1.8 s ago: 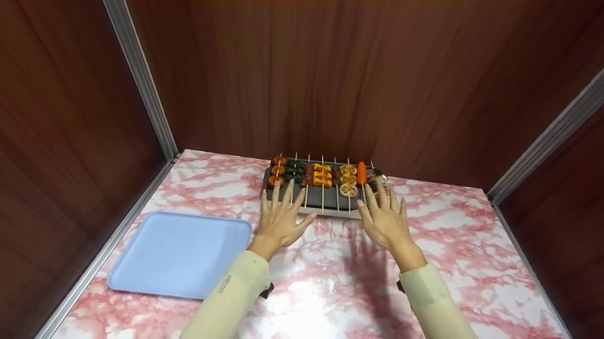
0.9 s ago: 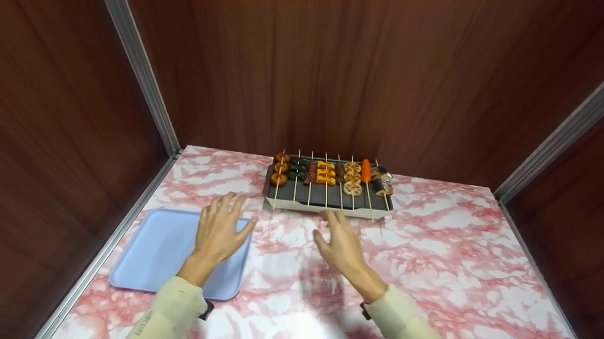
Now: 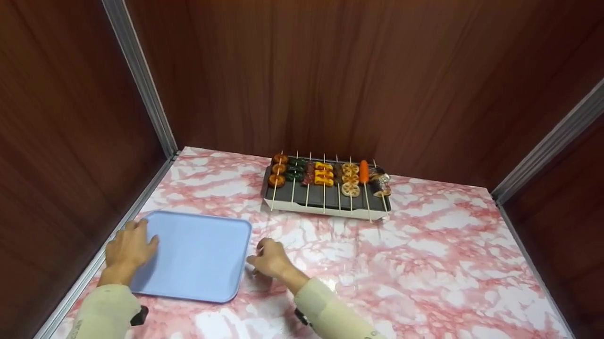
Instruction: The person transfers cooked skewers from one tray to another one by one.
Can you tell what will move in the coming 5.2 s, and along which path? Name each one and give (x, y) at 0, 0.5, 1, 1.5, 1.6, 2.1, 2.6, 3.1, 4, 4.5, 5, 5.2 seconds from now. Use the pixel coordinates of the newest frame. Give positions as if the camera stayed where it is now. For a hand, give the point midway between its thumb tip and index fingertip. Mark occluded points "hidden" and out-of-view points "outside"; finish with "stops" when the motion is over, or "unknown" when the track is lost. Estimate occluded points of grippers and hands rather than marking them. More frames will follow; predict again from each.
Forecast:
light blue plastic tray: (184, 255) (184, 255) (190, 258) (203, 253) (208, 252) (235, 252) (258, 253) (286, 254) (324, 261) (330, 262) stops
left hand: (158, 224) (137, 240) (138, 246) (148, 242) (152, 242) (176, 240) (199, 241) (229, 242) (267, 249) (274, 251) (276, 253) (279, 248)
right hand: (258, 252) (251, 263) (258, 265) (276, 259) (281, 258) (307, 256) (329, 257) (354, 259) (389, 267) (395, 268) stops

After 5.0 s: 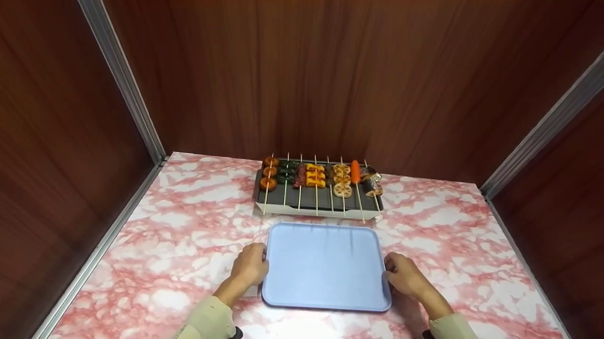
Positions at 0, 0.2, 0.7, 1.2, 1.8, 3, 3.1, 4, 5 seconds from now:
black and silver fish skewer: (372, 183) (372, 183) (372, 183) (372, 183) (372, 183) (372, 181) (372, 181) (388, 178) (401, 232)
left hand: (270, 257) (272, 252) (274, 243) stops
right hand: (389, 268) (389, 268) (389, 269) (389, 268) (393, 225) (385, 206) (385, 206) (398, 208) (408, 268)

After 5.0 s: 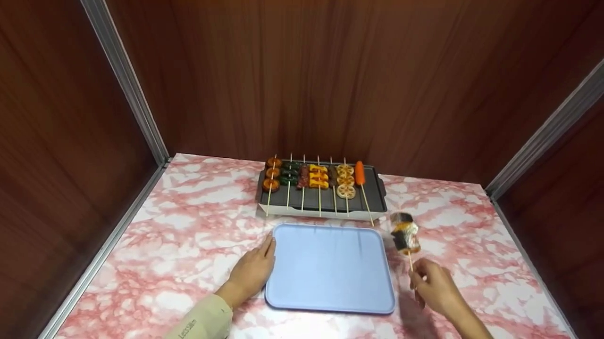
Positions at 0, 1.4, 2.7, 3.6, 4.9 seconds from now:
black and silver fish skewer: (405, 234) (382, 259) stops
orange sausage skewer: (360, 173) (360, 173) (360, 173) (359, 173) (385, 174)
right hand: (413, 270) (394, 292) (395, 212) (370, 204) (394, 222)

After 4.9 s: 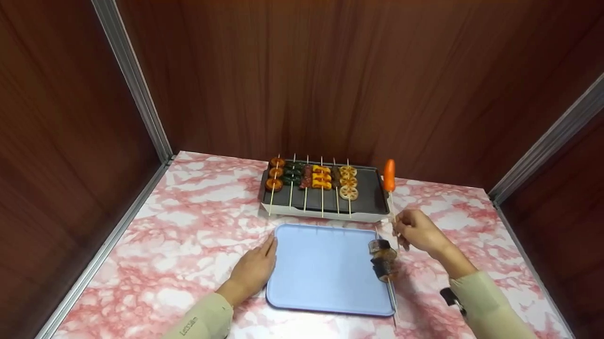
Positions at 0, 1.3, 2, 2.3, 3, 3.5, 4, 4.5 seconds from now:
orange sausage skewer: (389, 176) (370, 242) (365, 244) stops
right hand: (397, 224) (387, 296) (381, 293) (382, 289) (394, 247) (385, 213) (360, 203) (358, 203)

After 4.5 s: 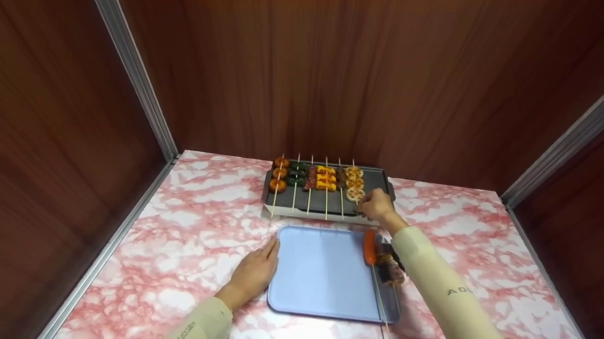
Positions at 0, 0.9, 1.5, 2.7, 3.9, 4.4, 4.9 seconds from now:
lotus root slice skewer: (355, 184) (381, 179) (383, 229) (354, 260) stops
right hand: (363, 206) (391, 207) (394, 263) (366, 292) (403, 217) (376, 203) (349, 203)

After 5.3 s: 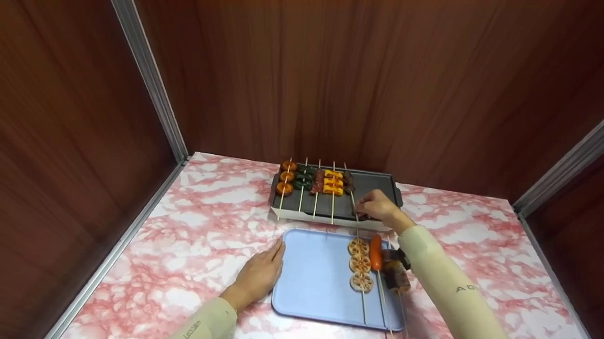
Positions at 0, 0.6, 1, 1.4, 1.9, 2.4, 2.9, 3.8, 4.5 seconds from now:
dark brown meat skewer: (348, 182) (387, 178) (407, 193) (390, 235) (355, 261) (345, 262) stops
right hand: (361, 208) (398, 213) (416, 237) (397, 282) (365, 308) (352, 302) (358, 292) (413, 289) (408, 303)

